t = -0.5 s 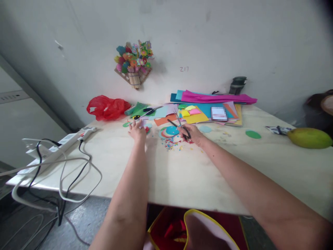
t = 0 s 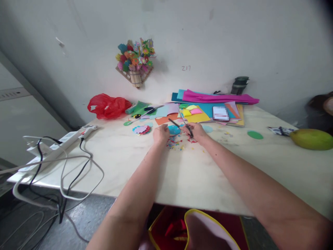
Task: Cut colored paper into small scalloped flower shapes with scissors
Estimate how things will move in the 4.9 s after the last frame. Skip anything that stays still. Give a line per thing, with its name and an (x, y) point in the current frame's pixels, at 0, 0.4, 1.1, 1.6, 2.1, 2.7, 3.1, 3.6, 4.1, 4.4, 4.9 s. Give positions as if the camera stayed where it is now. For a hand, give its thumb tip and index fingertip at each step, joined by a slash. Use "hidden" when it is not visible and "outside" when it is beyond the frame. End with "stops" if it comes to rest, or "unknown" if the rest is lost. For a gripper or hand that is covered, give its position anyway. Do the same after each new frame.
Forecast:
black-handled scissors: (188, 129) (190, 127) (190, 127) (192, 129) (191, 128) (201, 123) (198, 123) (201, 123) (202, 123) (197, 127) (192, 133)
right hand: (179, 128)/(183, 128) (183, 127)/(187, 125) (187, 129)/(191, 126) (190, 133)/(195, 131) (192, 131)/(193, 127) (200, 124)/(203, 122) (198, 125)/(200, 123) (201, 124)/(202, 122) (201, 123)/(203, 122) (198, 128)/(198, 125) (193, 135)/(192, 134)

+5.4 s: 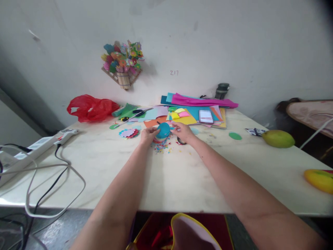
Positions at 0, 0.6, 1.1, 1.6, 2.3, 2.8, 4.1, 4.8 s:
bright blue paper circle: (164, 130) (167, 130) (172, 129) (168, 126) (165, 131) (161, 130) stops
pale blue scalloped paper flower: (194, 131) (194, 131) (194, 131) (194, 131) (194, 131) (194, 131) (197, 127) (169, 129)
left hand: (161, 129)/(160, 130) (156, 128)/(154, 125) (161, 141)/(157, 129) (156, 127)/(157, 128) (162, 128)/(161, 130) (161, 129)/(157, 133) (162, 129)/(159, 132) (164, 130)/(164, 130)
right hand: (171, 131)/(170, 124) (173, 128)/(170, 128) (176, 127)/(178, 126) (172, 126)/(174, 127) (169, 128)/(171, 131) (171, 127)/(172, 129) (196, 127)/(198, 125) (172, 129)/(172, 124)

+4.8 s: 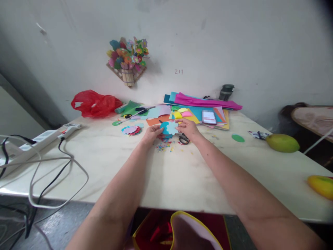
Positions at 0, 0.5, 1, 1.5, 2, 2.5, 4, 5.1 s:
bright blue paper circle: (165, 128) (167, 129) (167, 129) (166, 129) (166, 130) (167, 130) (166, 131) (169, 134)
pale blue scalloped paper flower: (172, 128) (170, 130) (169, 129) (168, 129) (168, 130) (168, 131) (168, 131) (169, 134)
right hand: (175, 128)/(174, 123) (172, 131)/(169, 124) (178, 125)/(178, 125) (172, 128)/(175, 129) (172, 130)/(175, 130) (171, 130)/(175, 130) (173, 127)/(172, 131) (167, 131)/(174, 135)

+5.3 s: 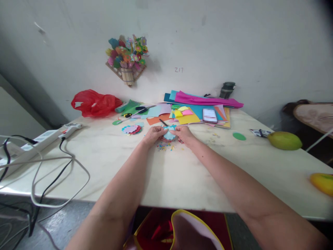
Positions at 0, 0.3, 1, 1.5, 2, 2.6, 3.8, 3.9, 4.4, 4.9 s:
right hand: (168, 130)/(175, 133) (168, 130)/(174, 133) (168, 129)/(173, 133) (167, 130)/(171, 132) (174, 127)/(174, 127) (174, 129)/(174, 128) (171, 130)/(173, 130) stops

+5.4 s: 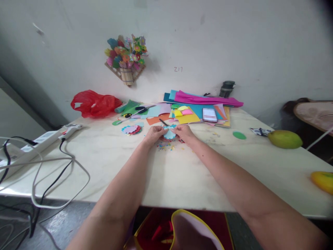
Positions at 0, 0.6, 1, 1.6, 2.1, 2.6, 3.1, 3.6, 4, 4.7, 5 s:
black-handled scissors: (181, 140) (181, 140) (181, 140) (181, 140) (181, 140) (180, 131) (177, 131) (179, 130) (177, 132) stops
bright blue paper circle: (170, 133) (170, 131) (168, 132) (169, 131) (167, 129) (162, 126) stops
pale blue scalloped paper flower: (170, 133) (170, 131) (168, 132) (169, 131) (167, 129) (162, 126) stops
left hand: (170, 129)/(165, 134) (169, 130)/(167, 133) (171, 133)/(170, 133) (173, 131)/(170, 133) (170, 129)/(167, 131) (165, 125)/(163, 126) stops
right hand: (169, 129)/(174, 133) (170, 127)/(174, 131) (170, 128)/(173, 132) (171, 128)/(173, 131) (181, 123)/(182, 126) (184, 137)/(182, 132) (176, 134)/(177, 129) (173, 129)/(176, 133) (171, 131)/(174, 134) stops

